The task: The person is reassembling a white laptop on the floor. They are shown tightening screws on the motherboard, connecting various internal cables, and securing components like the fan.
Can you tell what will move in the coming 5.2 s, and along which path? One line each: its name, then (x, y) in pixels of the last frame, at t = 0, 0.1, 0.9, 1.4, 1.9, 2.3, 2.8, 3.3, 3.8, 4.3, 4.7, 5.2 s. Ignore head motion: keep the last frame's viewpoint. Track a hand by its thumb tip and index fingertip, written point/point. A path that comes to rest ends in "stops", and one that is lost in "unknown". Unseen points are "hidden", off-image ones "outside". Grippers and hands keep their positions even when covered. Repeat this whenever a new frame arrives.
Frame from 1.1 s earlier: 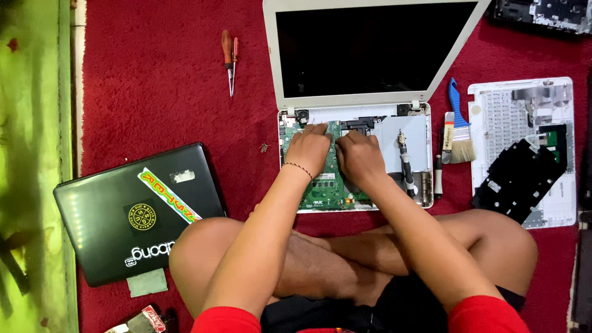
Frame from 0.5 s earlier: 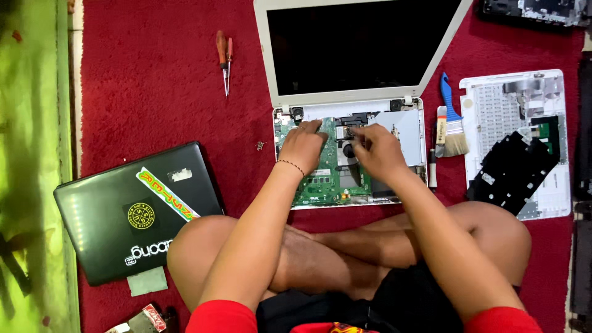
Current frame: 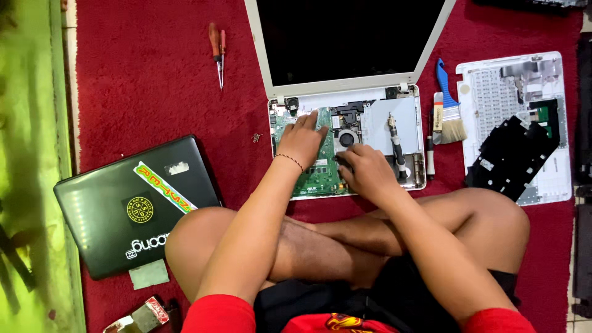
left hand: (316, 140)/(325, 132) (315, 145)/(325, 133) (314, 171)/(321, 151) (292, 167)/(288, 142) (314, 149)/(317, 125) (324, 155)/(328, 132) (317, 145)/(320, 129) (272, 123)/(274, 111) (277, 118)/(280, 114) (276, 120)/(284, 117) (278, 122)/(285, 118) (281, 119)/(288, 121)
right hand: (341, 169)/(340, 156) (341, 165)/(340, 153) (344, 167)/(337, 155) (342, 167)/(337, 153) (345, 137)/(344, 126) (348, 131)/(344, 123) (343, 137)/(342, 127) (297, 116)/(294, 105) (294, 117)/(299, 114) (295, 119)/(301, 116) (296, 126)/(297, 122) (298, 121)/(293, 118)

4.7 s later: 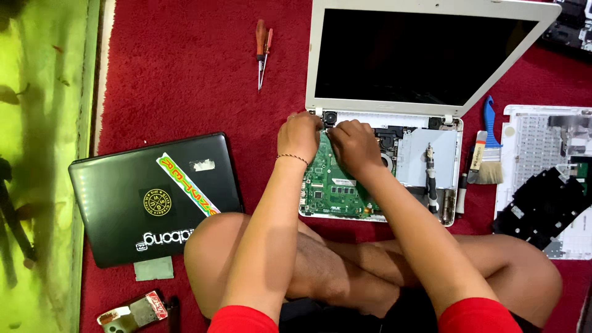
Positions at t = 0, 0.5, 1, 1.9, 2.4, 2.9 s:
black and silver taped screwdriver: (431, 176) (431, 176) (431, 176) (433, 171) (455, 186) (467, 183)
left hand: (312, 133)/(320, 130) (316, 131)/(323, 134) (320, 129)/(325, 135) (309, 176)/(300, 151) (306, 183)/(295, 165) (301, 177)/(298, 163)
right hand: (331, 140)/(333, 136) (334, 136)/(329, 132) (331, 155)/(331, 139) (436, 171)/(436, 152) (469, 176)/(470, 168) (477, 169)/(482, 172)

